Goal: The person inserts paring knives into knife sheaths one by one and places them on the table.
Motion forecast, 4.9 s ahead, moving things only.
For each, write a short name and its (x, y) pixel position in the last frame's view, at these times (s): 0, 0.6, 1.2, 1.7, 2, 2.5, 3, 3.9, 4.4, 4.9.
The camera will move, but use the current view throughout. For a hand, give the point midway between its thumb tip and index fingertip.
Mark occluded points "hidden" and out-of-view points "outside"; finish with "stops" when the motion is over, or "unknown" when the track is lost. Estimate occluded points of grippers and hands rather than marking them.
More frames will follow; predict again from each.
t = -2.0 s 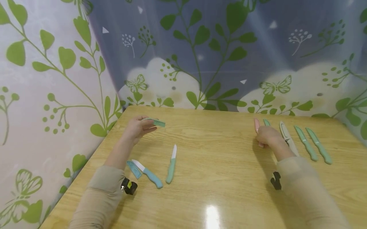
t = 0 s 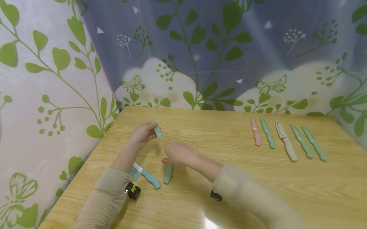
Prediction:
green paring knife: (170, 169) (169, 169) (171, 162) (174, 160) (177, 157) (181, 151) (181, 151) (181, 150) (182, 147) (184, 145)
green knife sheath: (157, 129) (156, 130) (155, 131) (155, 131) (154, 128) (152, 126) (156, 126) (160, 127) (165, 125) (171, 127)
left hand: (159, 125) (159, 125) (158, 125) (158, 125) (156, 123) (153, 122) (158, 121) (163, 122) (167, 121) (172, 124)
right hand: (168, 159) (169, 163) (173, 161) (175, 160) (178, 157) (181, 152) (180, 152) (180, 151) (180, 147) (182, 145)

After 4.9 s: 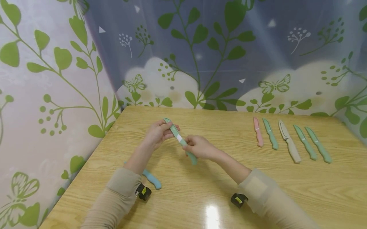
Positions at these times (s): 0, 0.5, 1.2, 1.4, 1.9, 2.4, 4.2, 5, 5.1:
green paring knife: (185, 146) (187, 144) (189, 143) (190, 140) (200, 133) (225, 125) hidden (245, 132) (245, 132)
green knife sheath: (172, 127) (177, 129) (178, 128) (176, 128) (185, 124) (214, 115) hidden (240, 123) (240, 123)
blue knife sheath: (132, 173) (132, 173) (132, 173) (132, 173) (132, 173) (132, 173) (134, 174) (132, 161) (132, 156)
left hand: (174, 124) (177, 124) (177, 124) (176, 126) (165, 125) (142, 149) (129, 169) (133, 154) (134, 149)
right hand: (184, 146) (185, 143) (186, 142) (188, 142) (199, 135) (223, 128) unknown

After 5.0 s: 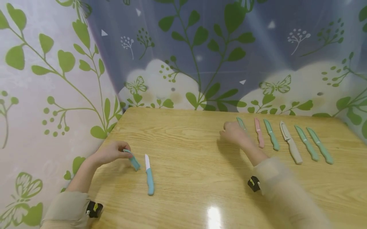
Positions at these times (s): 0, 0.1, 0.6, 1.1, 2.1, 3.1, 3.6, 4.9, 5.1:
blue paring knife: (149, 174) (149, 174) (149, 174) (149, 176) (156, 173) (164, 162) (171, 149) (176, 150) (176, 150)
blue knife sheath: (132, 160) (133, 155) (134, 145) (129, 140) (130, 142) (131, 139) (135, 132) (149, 127) (151, 128)
left hand: (135, 154) (135, 150) (138, 139) (134, 135) (135, 137) (136, 133) (140, 125) (155, 122) (157, 123)
right hand: (221, 130) (215, 131) (174, 150) (154, 170) (155, 169) (166, 162) (171, 150) (175, 149) (175, 149)

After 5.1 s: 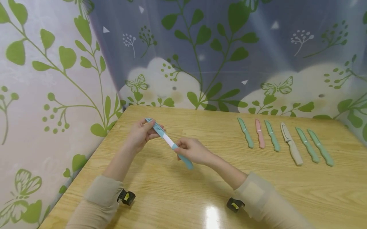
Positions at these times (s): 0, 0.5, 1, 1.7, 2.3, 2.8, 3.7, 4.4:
blue paring knife: (177, 149) (177, 148) (178, 148) (180, 148) (185, 140) (188, 141) (213, 130) (229, 132)
blue knife sheath: (156, 127) (160, 129) (163, 130) (167, 132) (170, 126) (175, 127) (206, 115) (228, 123)
left hand: (158, 122) (161, 123) (165, 125) (168, 126) (170, 121) (175, 121) (207, 117) (203, 124)
right hand: (176, 149) (176, 147) (176, 147) (177, 145) (182, 142) (188, 144) (213, 135) (227, 136)

